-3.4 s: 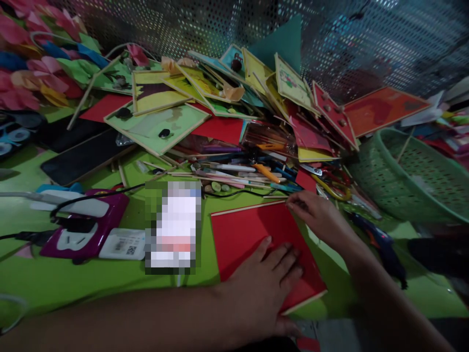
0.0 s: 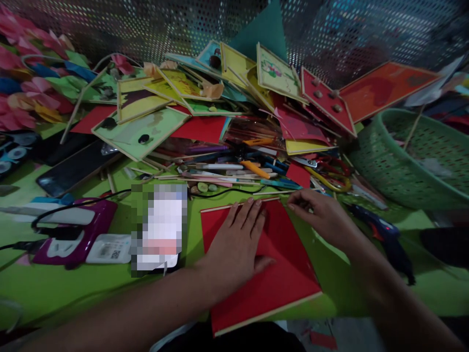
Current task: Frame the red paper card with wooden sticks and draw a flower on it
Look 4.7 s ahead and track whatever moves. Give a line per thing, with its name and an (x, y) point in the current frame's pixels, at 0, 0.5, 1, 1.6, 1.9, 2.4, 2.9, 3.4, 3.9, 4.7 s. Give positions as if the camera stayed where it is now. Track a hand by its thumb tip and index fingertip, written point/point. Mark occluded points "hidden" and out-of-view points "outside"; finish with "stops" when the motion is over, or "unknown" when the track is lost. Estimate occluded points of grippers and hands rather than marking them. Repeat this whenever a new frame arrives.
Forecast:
red paper card with stick edges: (255, 259) (255, 259) (254, 259) (255, 259) (255, 259) (255, 259) (254, 259) (254, 259) (253, 259) (248, 252)
right hand: (289, 205)/(289, 206) (286, 208)/(285, 209) (289, 202)/(286, 203) (284, 200)/(283, 202) (285, 199)/(284, 202) (285, 200)/(285, 202) (286, 200)/(285, 202) (288, 199)/(287, 202) (300, 199)/(300, 201) (305, 202)/(304, 202)

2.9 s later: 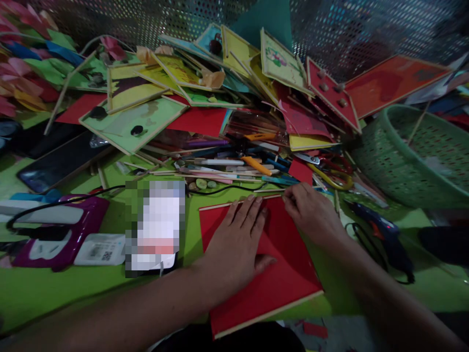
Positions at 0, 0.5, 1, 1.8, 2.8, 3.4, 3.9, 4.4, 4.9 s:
red paper card with stick edges: (254, 258) (254, 258) (253, 258) (248, 251) hidden hidden hidden hidden (249, 250)
thin wooden stick offcut: hidden hidden (286, 193) (283, 190) (299, 189) stops
right hand: (288, 198)/(286, 200) (289, 197)/(288, 199) (302, 196)/(301, 198) (309, 200)/(307, 200) (298, 244)/(306, 248) (304, 244)/(314, 255) stops

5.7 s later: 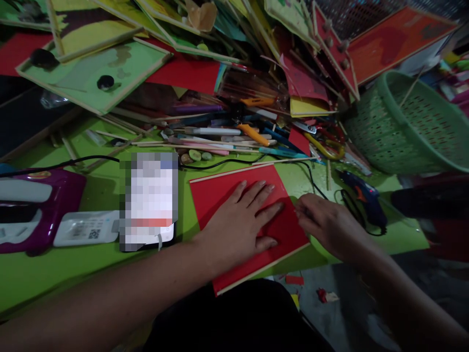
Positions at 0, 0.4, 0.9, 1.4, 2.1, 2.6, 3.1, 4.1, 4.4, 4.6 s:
small metal cutting tool: hidden hidden hidden (315, 215) (316, 218) (317, 221) (313, 223) (322, 235) (324, 238) (325, 239)
right hand: (301, 214)/(304, 219) (301, 213)/(305, 218) (302, 216)/(304, 220) (303, 211)/(307, 217) (303, 216)/(305, 221) (311, 219)/(311, 224) (316, 224)/(319, 231) (333, 238)/(337, 246) (338, 241)/(341, 248) (339, 241)/(342, 249)

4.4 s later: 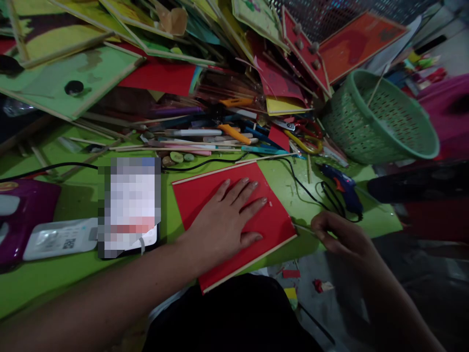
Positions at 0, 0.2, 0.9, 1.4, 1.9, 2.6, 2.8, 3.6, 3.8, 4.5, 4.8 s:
small metal cutting tool: (306, 229) (308, 230) (305, 222) hidden hidden (300, 224) (300, 224) (298, 221) stops
right hand: (319, 230)/(322, 238) (320, 230)/(323, 238) (309, 222)/(308, 221) (291, 222)/(298, 228) (294, 223)/(299, 228) (290, 224)/(298, 226) (292, 224)/(297, 226) stops

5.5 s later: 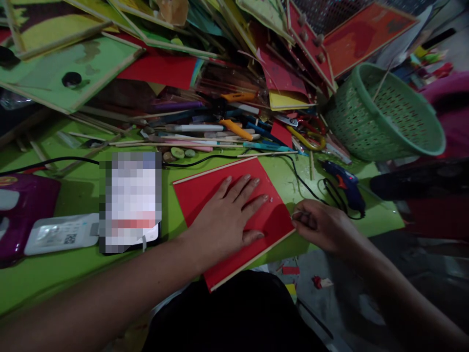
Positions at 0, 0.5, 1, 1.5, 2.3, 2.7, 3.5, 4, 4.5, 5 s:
small metal cutting tool: (299, 216) (300, 215) (303, 216) (304, 217) (307, 208) (309, 208) (311, 200) (307, 193) (303, 186) (302, 181)
left hand: (265, 232)/(267, 195) (265, 232)/(266, 196) (266, 233)/(267, 196) (265, 233)/(266, 197) (265, 234)/(266, 196) (264, 233)/(267, 196) (262, 232)/(280, 210) (262, 231)/(280, 216) stops
right hand: (295, 221)/(302, 222) (297, 219)/(301, 222) (299, 217)/(302, 219) (295, 219)/(301, 223) (298, 215)/(305, 218) (301, 213)/(307, 216) (313, 201)/(315, 206) (304, 193)/(307, 198) (301, 186)/(302, 188) (301, 181)/(303, 184)

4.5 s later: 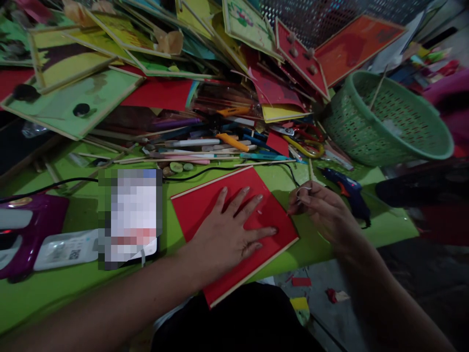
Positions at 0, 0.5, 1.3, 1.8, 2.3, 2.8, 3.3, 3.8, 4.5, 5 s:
small metal cutting tool: (301, 196) (300, 191) (305, 182) (314, 179) (299, 209) (297, 208) stops
right hand: (299, 196)/(301, 198) (299, 191)/(302, 194) (303, 183)/(307, 187) (313, 177)/(317, 182) (289, 213)/(288, 212) (285, 209)/(287, 214) (284, 208)/(286, 211) (284, 202)/(286, 209) (281, 206)/(285, 210) (281, 209)/(285, 208)

